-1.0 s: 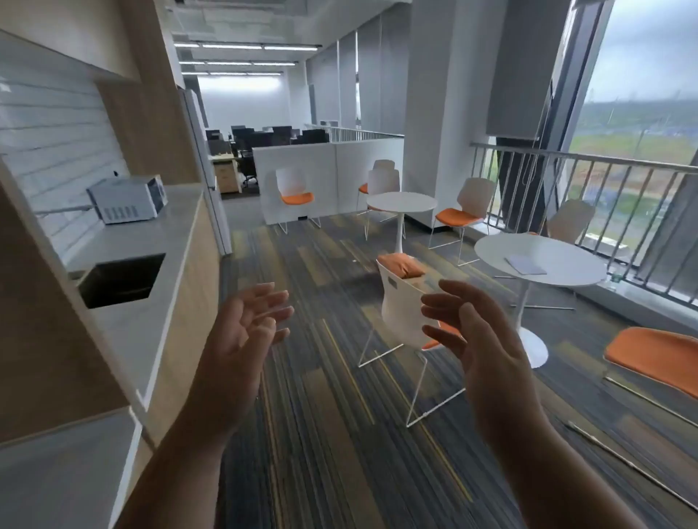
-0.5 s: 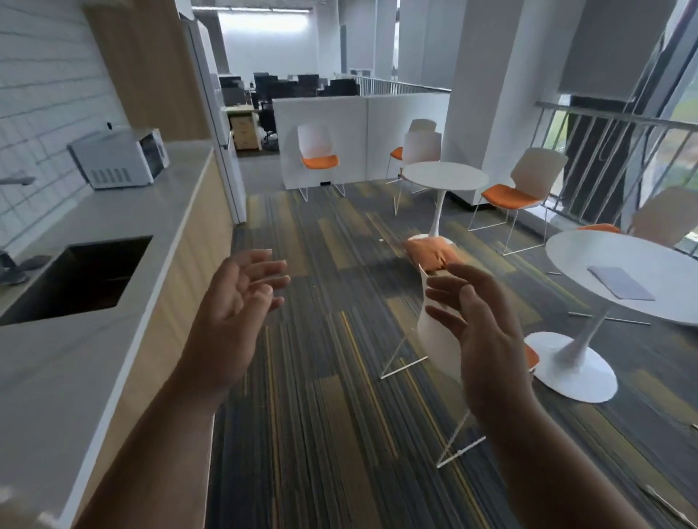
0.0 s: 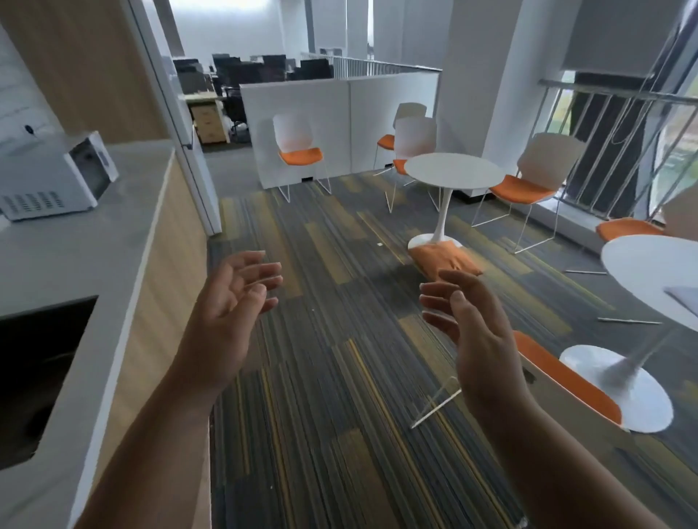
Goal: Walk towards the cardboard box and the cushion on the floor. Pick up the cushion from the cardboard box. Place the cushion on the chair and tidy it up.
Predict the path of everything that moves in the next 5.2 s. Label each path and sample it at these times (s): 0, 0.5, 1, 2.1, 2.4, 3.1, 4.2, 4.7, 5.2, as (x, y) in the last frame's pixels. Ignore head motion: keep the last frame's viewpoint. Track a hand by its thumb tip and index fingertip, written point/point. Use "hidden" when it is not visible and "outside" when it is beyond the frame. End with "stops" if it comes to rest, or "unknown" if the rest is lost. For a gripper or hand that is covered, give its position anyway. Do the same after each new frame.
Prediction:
orange square cushion: (445, 261) (445, 261) (445, 261) (445, 261) (445, 261) (451, 240) (578, 140) (585, 128) (573, 127)
left hand: (258, 288)/(268, 259) (309, 167)/(315, 155) (351, 136)/(355, 132) (442, 185)/(448, 183) (440, 228)/(441, 228) (444, 222)/(444, 228) (567, 116)/(571, 129) (570, 106)/(567, 117) (557, 112)/(549, 120)
right hand: (458, 298)/(437, 280) (408, 186)/(399, 177) (417, 152)/(411, 148) (473, 198)/(473, 197) (461, 249)/(464, 256) (466, 244)/(471, 250) (610, 138)/(622, 143) (615, 128)/(627, 133) (596, 126)/(601, 126)

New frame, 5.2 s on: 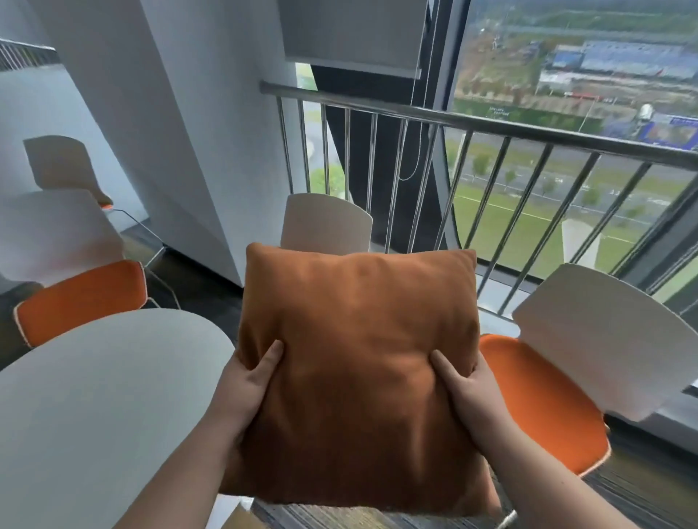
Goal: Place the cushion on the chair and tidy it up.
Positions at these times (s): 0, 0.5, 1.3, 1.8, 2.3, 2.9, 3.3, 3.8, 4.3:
orange square cushion: (360, 376) (353, 252) (315, 252) (312, 261) (306, 257) (310, 260) (313, 270) (305, 259) (306, 260)
left hand: (283, 333)/(274, 328) (309, 227)/(296, 235) (286, 238)/(280, 242) (282, 250)/(279, 250) (294, 239)/(300, 231) (288, 272)/(278, 258) (272, 289)/(263, 281) (285, 245)/(284, 233) (277, 241)/(274, 231)
right hand: (429, 354)/(439, 339) (393, 247)/(401, 243) (336, 260)/(346, 257) (336, 265)/(348, 263) (317, 243)/(323, 231) (294, 281)/(299, 264) (328, 298)/(343, 284) (320, 254)/(327, 239) (336, 250)/(345, 238)

